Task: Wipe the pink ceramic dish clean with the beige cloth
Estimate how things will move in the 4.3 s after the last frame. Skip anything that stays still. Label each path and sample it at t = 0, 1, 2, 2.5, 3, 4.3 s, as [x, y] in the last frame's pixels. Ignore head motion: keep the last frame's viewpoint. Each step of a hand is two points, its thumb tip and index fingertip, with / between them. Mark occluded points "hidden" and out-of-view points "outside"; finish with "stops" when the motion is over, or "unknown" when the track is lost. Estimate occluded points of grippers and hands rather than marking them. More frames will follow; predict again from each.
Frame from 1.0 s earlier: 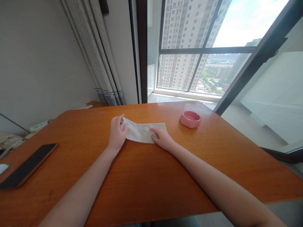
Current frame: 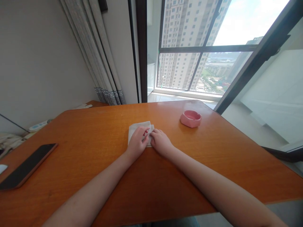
beige cloth: [141, 132] [143, 136] [214, 144] stops
pink ceramic dish: [191, 119] [191, 119] [191, 119] [191, 119] [191, 119] [122, 118]
left hand: [147, 136]/[151, 130] [138, 131]/[137, 126] [145, 139]/[147, 136] [145, 143]/[147, 143] [147, 143]/[149, 143] [129, 128]/[125, 126]
right hand: [153, 139]/[150, 139] [143, 145]/[145, 146] [153, 139]/[150, 128] [146, 138]/[146, 138] [172, 117]/[173, 116] [154, 134]/[153, 126]

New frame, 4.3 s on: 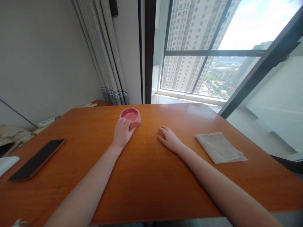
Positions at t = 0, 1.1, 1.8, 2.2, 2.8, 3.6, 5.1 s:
beige cloth: [220, 148] [215, 147] [157, 149] [130, 151] [92, 149] [85, 152] [85, 152]
pink ceramic dish: [130, 118] [103, 123] stops
left hand: [135, 128]/[132, 125] [112, 126]/[107, 123] [159, 158]/[165, 149] [123, 161]/[132, 160] [93, 148]/[100, 144] [156, 134]/[158, 134] [109, 127]/[106, 127]
right hand: [159, 135]/[158, 127] [195, 133]/[200, 134] [172, 127]/[169, 126] [171, 128]/[168, 127] [166, 129]/[164, 130] [157, 132]/[155, 129] [161, 131]/[159, 132]

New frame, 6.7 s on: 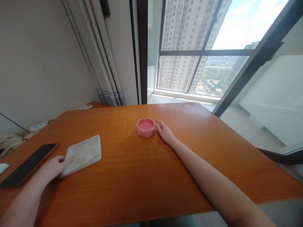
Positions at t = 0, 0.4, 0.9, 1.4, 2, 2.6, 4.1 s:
beige cloth: hidden [128, 127] [161, 115] [154, 130] [153, 129] [150, 136] [150, 134]
right hand: [156, 126]/[155, 122] [156, 122]/[149, 125] [161, 127]/[155, 117] [151, 138]/[147, 134] [150, 135]/[148, 136] [147, 139]/[144, 138] [149, 137]/[146, 135]

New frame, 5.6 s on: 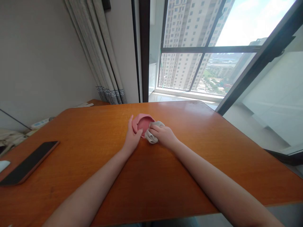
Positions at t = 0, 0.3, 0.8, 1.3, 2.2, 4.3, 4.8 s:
beige cloth: [153, 132] [150, 134] [153, 132] [154, 132] [153, 132] [145, 137] [152, 132]
left hand: [141, 129]/[132, 117] [140, 130]/[134, 120] [142, 129]/[136, 120] [142, 130]/[135, 119] [140, 129]/[135, 119] [139, 126]/[134, 125] [137, 124]/[140, 123]
right hand: [151, 134]/[148, 133] [150, 135]/[147, 133] [151, 133]/[148, 132] [153, 133]/[150, 133] [152, 133]/[149, 131] [146, 139]/[140, 130] [151, 136]/[147, 132]

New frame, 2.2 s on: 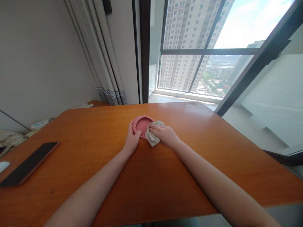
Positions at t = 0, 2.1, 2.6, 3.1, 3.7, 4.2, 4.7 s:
beige cloth: [154, 133] [145, 138] [153, 134] [159, 133] [155, 133] [148, 139] [149, 136]
left hand: [141, 130]/[136, 120] [139, 128]/[134, 126] [137, 125]/[141, 124] [142, 126]/[146, 123] [136, 123]/[146, 122] [143, 128]/[141, 123] [138, 127]/[138, 125]
right hand: [153, 134]/[149, 133] [147, 140]/[141, 131] [151, 137]/[148, 134] [155, 135]/[156, 137] [153, 138]/[151, 136] [147, 143]/[142, 135] [147, 141]/[144, 136]

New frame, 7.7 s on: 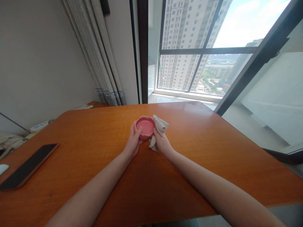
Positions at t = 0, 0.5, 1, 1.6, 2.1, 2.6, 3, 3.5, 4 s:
pink ceramic dish: [145, 128] [142, 129] [143, 130] [141, 131] [143, 130] [145, 129] [140, 130] stops

